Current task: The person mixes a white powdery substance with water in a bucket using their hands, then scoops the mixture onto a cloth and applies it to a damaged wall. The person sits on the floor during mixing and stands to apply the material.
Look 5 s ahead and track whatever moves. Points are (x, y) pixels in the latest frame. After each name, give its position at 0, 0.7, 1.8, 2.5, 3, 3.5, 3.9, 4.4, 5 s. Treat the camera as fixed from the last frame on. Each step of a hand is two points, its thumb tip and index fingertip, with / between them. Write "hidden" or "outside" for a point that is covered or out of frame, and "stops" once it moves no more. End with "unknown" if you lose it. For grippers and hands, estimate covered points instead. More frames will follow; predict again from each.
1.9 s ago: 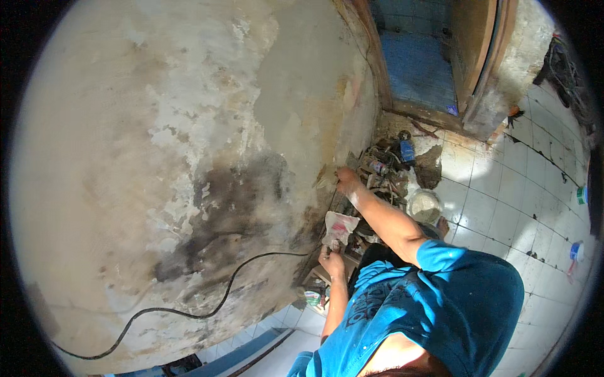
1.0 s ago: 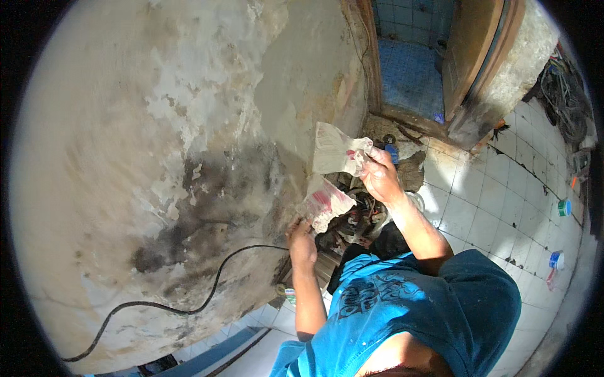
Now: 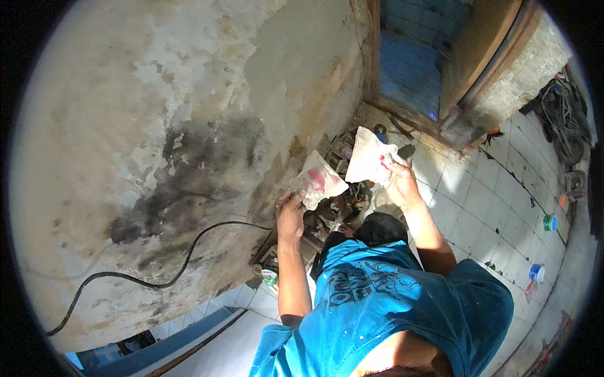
plaster-coated red plastic scraper: (317, 181) (399, 182) (432, 156) (351, 177) (310, 221) (314, 198) (355, 212) (380, 221) (375, 225)
plaster-coated whitish plastic scraper: (370, 158) (424, 169) (452, 162) (394, 143) (309, 85) (391, 116) (414, 201) (391, 210) (380, 215)
left hand: (299, 194)/(297, 186) (383, 186)/(391, 176) (420, 180)/(422, 165) (348, 205)/(343, 192) (305, 237)/(303, 234) (306, 214)/(302, 209) (347, 220)/(344, 220) (375, 225)/(373, 225) (371, 228)/(370, 232)
right hand: (390, 161)/(383, 150) (436, 191)/(437, 183) (465, 166)/(459, 157) (409, 152)/(404, 142) (307, 96)/(314, 83) (399, 125)/(397, 119) (416, 202)/(416, 201) (388, 210)/(391, 211) (386, 213)/(384, 211)

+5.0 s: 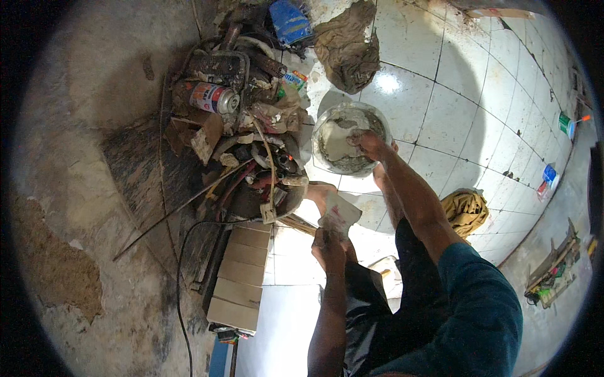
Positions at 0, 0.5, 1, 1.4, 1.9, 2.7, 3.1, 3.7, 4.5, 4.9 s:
plaster-coated red plastic scraper: (339, 216) (349, 205) (338, 221) (334, 212) (328, 237) (222, 317) (224, 315) (217, 376) hidden hidden
plaster-coated whitish plastic scraper: (342, 143) (373, 124) (343, 148) (350, 139) (336, 239) (74, 336) hidden hidden hidden hidden
left hand: (332, 230)/(332, 232) (335, 226)/(337, 223) (332, 236)/(332, 232) (330, 228)/(332, 223) (322, 257)/(319, 243) (231, 329)/(228, 322) (223, 325)/(221, 319) (210, 336)/(207, 325) unknown
right hand: (352, 139)/(348, 133) (356, 129)/(359, 128) (344, 143)/(339, 139) (373, 151)/(365, 147) (398, 261)/(395, 215) (65, 336)/(59, 323) unknown

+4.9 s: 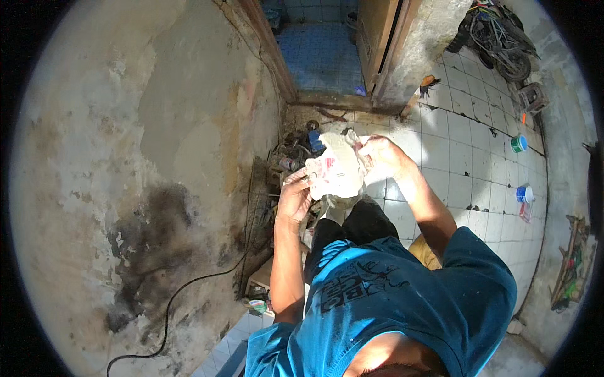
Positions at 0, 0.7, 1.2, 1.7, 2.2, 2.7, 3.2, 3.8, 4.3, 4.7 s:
plaster-coated red plastic scraper: (329, 173) (333, 166) (346, 158) (333, 129) (359, 131) (319, 176) (276, 241) (256, 247) (257, 246) (254, 242)
plaster-coated whitish plastic scraper: (353, 156) (366, 154) (360, 139) (377, 155) (380, 131) (353, 126) (246, 150) (216, 152) (185, 136) (198, 189)
left hand: (311, 179)/(316, 166) (320, 178)/(321, 164) (335, 167)/(338, 154) (324, 153)/(322, 142) (349, 159)/(347, 144) (318, 199)/(309, 189) (277, 255)/(273, 250) (255, 261)/(252, 257) (254, 259)/(252, 254) (252, 256)/(251, 254)
right hand: (363, 151)/(356, 148) (383, 150)/(376, 143) (378, 159)/(370, 148) (394, 163)/(386, 154) (399, 142)/(390, 136) (373, 136)/(363, 127) (258, 157)/(254, 147) (215, 152)/(216, 149) (191, 146)/(193, 136) (212, 199)/(208, 184)

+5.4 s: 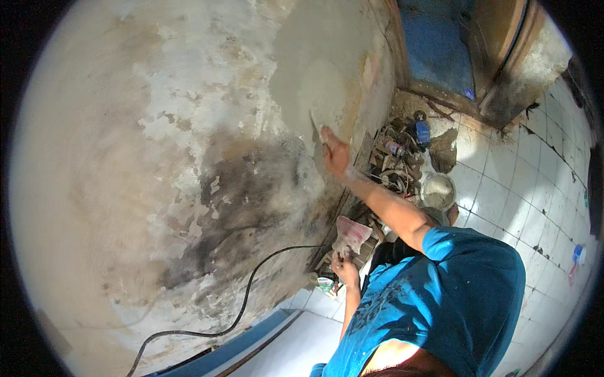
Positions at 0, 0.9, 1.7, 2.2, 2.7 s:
plaster-coated red plastic scraper: (350, 236) (344, 247) (352, 242) stops
plaster-coated whitish plastic scraper: (318, 130) (309, 176) (326, 147) (357, 155) (349, 183)
right hand: (327, 143)/(325, 125) (324, 192)/(323, 176) (344, 165)/(330, 151) (360, 165)/(359, 155) (342, 186)/(347, 175)

